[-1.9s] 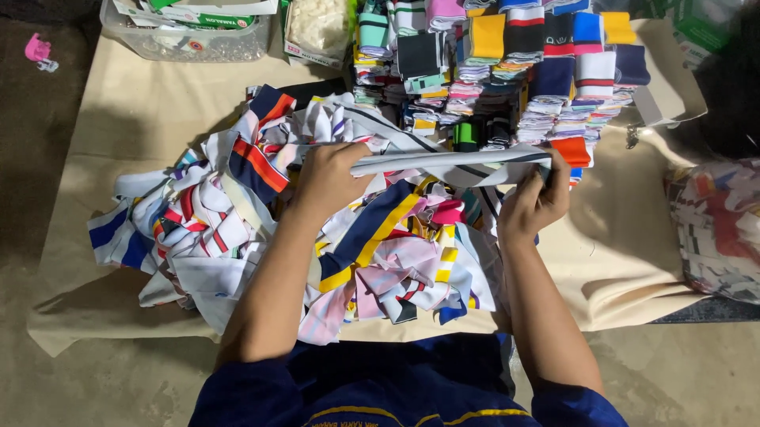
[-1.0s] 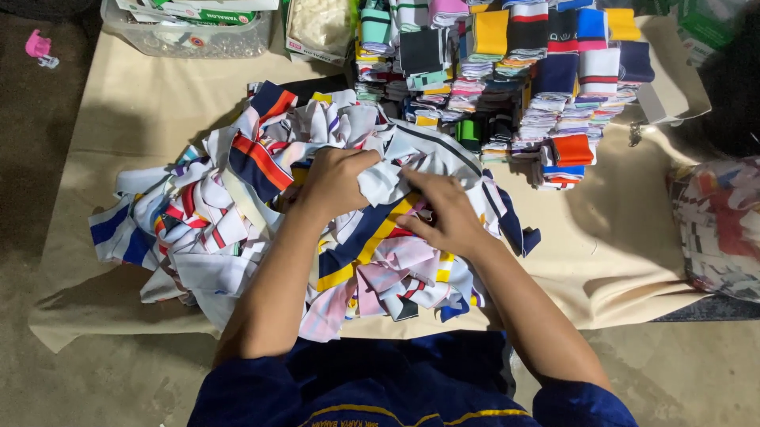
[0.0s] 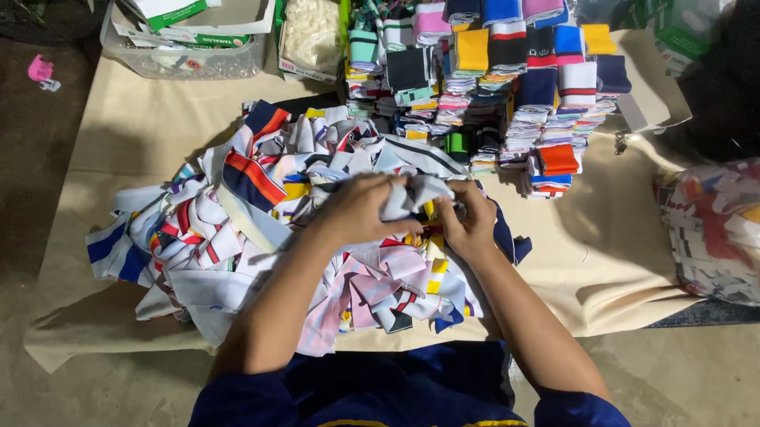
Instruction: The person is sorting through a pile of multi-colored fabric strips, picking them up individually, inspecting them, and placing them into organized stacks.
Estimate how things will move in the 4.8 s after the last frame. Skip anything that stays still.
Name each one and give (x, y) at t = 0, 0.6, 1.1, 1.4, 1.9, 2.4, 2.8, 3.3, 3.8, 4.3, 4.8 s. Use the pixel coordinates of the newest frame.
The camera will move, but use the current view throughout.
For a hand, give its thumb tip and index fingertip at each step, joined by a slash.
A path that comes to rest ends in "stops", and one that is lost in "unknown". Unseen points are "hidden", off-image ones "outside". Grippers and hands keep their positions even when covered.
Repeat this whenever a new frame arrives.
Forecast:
white fabric strip with black stripe: (416, 195) (468, 189) (464, 191) (456, 186) (397, 172) (395, 181) (377, 132) (398, 159) (394, 165) (401, 174) (398, 168)
navy fabric strip with yellow edge: (380, 216) (390, 199) (380, 238) stops
left hand: (419, 230)/(405, 196) (378, 198)/(382, 184) (417, 188)/(417, 185) (430, 188)/(429, 188) (381, 157)/(381, 175) (393, 171)/(382, 206) (366, 149)/(361, 147) (397, 159)/(404, 164) (370, 144)/(360, 124) (384, 154)/(387, 142) (376, 160)/(406, 146)
right hand: (440, 194)/(441, 192) (533, 182)/(507, 186) (522, 183)/(497, 192) (499, 180)/(482, 188) (425, 194)/(426, 189) (411, 169)/(405, 171) (412, 155)/(414, 164) (403, 163)/(400, 173) (447, 157)/(444, 148) (454, 161)/(432, 145) (410, 178)/(415, 170)

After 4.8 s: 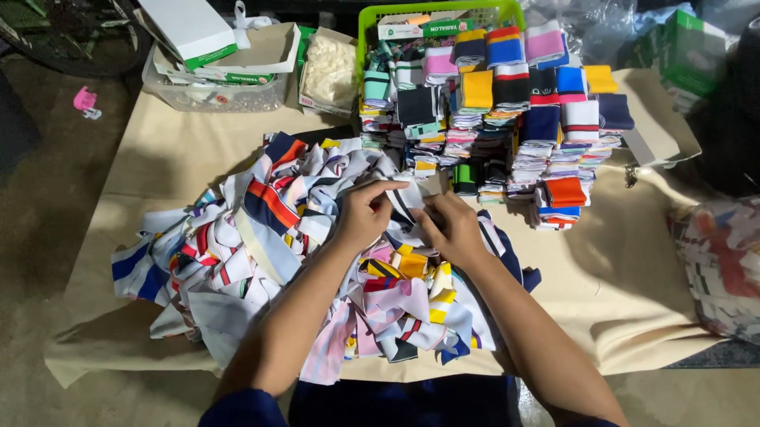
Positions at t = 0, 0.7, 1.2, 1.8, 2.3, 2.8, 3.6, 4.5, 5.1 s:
white fabric strip with black stripe: (405, 204) (420, 214) (432, 218) (404, 210) (398, 203) (405, 213) (417, 214) (422, 208) (398, 211)
left hand: (383, 196)/(412, 183) (407, 218)/(411, 213) (418, 228)/(425, 233) (375, 202)/(395, 201) (406, 209)/(401, 202) (412, 219)/(412, 212) (408, 209)/(407, 213) (425, 229)/(423, 231) (361, 188)/(363, 186)
right hand: (417, 214)/(422, 205) (448, 210)/(439, 212) (463, 204)/(463, 189) (416, 223)/(426, 198) (417, 222)/(419, 200) (411, 221)/(414, 219) (427, 213)/(428, 221) (438, 206)/(434, 211) (433, 206)/(431, 214)

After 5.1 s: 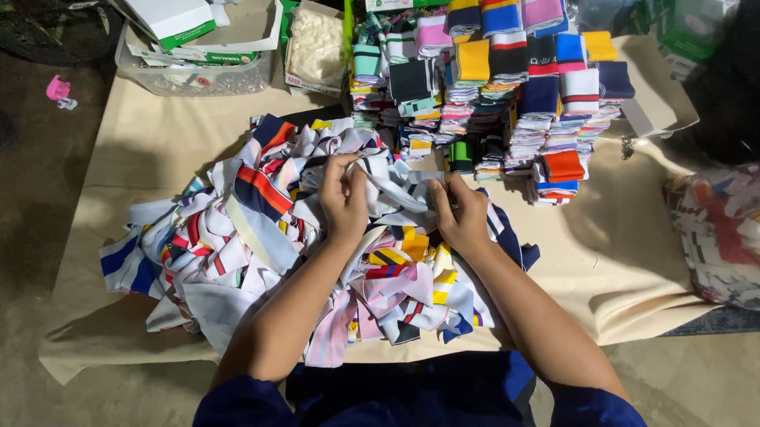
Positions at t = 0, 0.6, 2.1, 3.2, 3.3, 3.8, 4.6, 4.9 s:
white fabric strip with black stripe: (398, 190) (433, 193) (410, 196) (422, 196) (421, 195) (433, 197) (421, 202) (429, 191)
left hand: (359, 168)/(362, 165) (407, 197)/(403, 200) (372, 172)/(394, 173) (434, 232)/(428, 214) (427, 230)/(432, 207) (413, 203)/(422, 203) (405, 206)/(411, 208) (405, 205)/(414, 204)
right hand: (433, 184)/(431, 192) (474, 171)/(462, 177) (444, 182)/(438, 182) (443, 187)/(436, 185) (438, 188)/(433, 185) (466, 208)/(476, 207) (434, 190)/(432, 201) (450, 170)/(444, 180)

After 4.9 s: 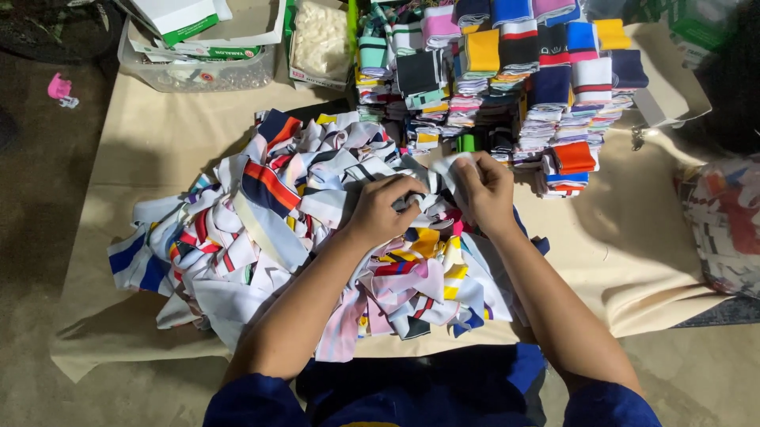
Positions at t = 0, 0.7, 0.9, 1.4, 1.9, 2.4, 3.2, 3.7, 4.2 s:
white fabric strip with black stripe: (439, 181) (422, 182) (418, 178) (439, 189) (437, 166) (449, 162) (429, 185) (419, 181) (423, 187)
left hand: (416, 196)/(425, 195) (385, 170)/(390, 165) (380, 167)/(385, 162) (409, 187)/(415, 182) (395, 177)/(408, 171) (385, 169)/(392, 161) (405, 177)/(414, 167) (399, 161)/(394, 165) (399, 170)/(407, 183)
right hand: (460, 160)/(454, 171) (439, 186)/(437, 187) (444, 184)/(440, 186) (471, 213)/(469, 217) (470, 158)/(464, 169) (499, 146)/(497, 150) (438, 192)/(436, 177) (435, 196)/(431, 171) (440, 202)/(427, 180)

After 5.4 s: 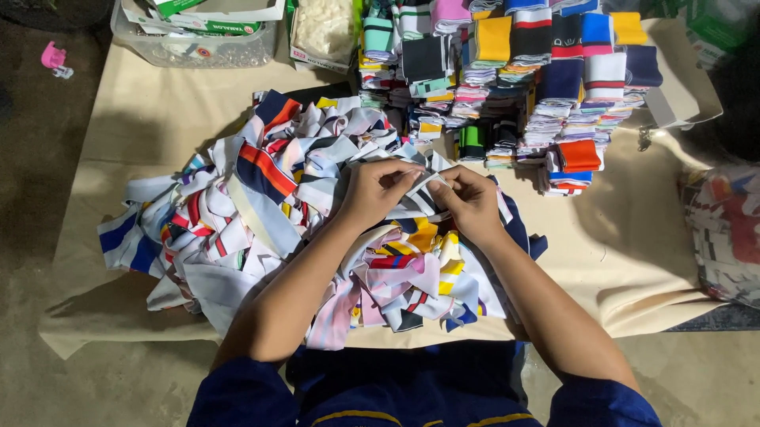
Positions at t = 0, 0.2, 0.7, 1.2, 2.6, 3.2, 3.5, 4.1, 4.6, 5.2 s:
white fabric strip with black stripe: (424, 186) (426, 184) (426, 183) (425, 181) (414, 174) (405, 169) (402, 168) (399, 164) (358, 151) (356, 136)
left hand: (416, 168)/(422, 169) (421, 172)/(426, 172) (426, 175)/(429, 183) (426, 180)/(428, 183) (390, 149)/(394, 145) (355, 143)/(366, 138) (357, 142)/(364, 137) (322, 132)/(328, 130) (240, 85)/(254, 85) (192, 85)/(211, 102)
right hand: (433, 184)/(431, 181) (430, 184)/(430, 182) (431, 176)/(426, 183) (428, 178)/(429, 183) (438, 178)/(436, 177) (439, 187)/(439, 195) (437, 182)/(434, 188) (458, 176)/(460, 186) (457, 215)/(458, 217) (485, 172)/(496, 168)

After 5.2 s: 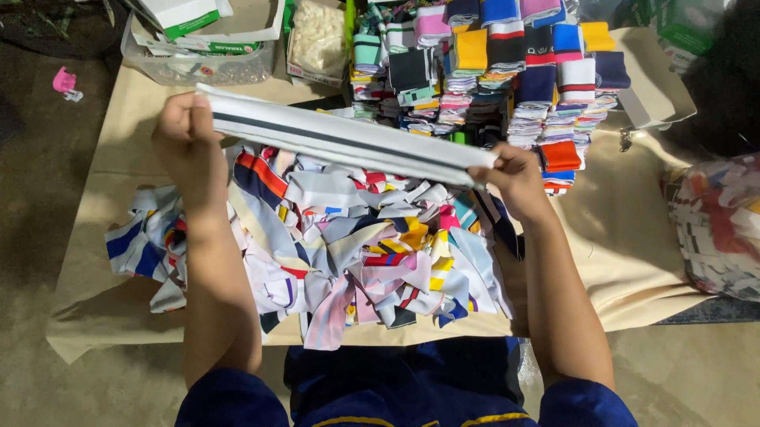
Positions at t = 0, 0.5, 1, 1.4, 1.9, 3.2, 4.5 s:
white fabric strip with black stripe: (347, 140) (367, 145) (340, 146) (337, 147) (342, 147) (351, 145) (349, 154)
left hand: (198, 95)/(214, 111) (241, 127)/(247, 123) (238, 127)/(245, 123) (240, 127)/(247, 123) (239, 127)/(247, 124) (231, 130)/(238, 126) (229, 130)/(237, 126)
right hand: (469, 172)/(479, 168) (478, 163)/(483, 154) (472, 157)/(472, 153) (441, 160)/(447, 165) (450, 174)/(436, 169) (472, 149)/(462, 142) (458, 186)/(465, 188)

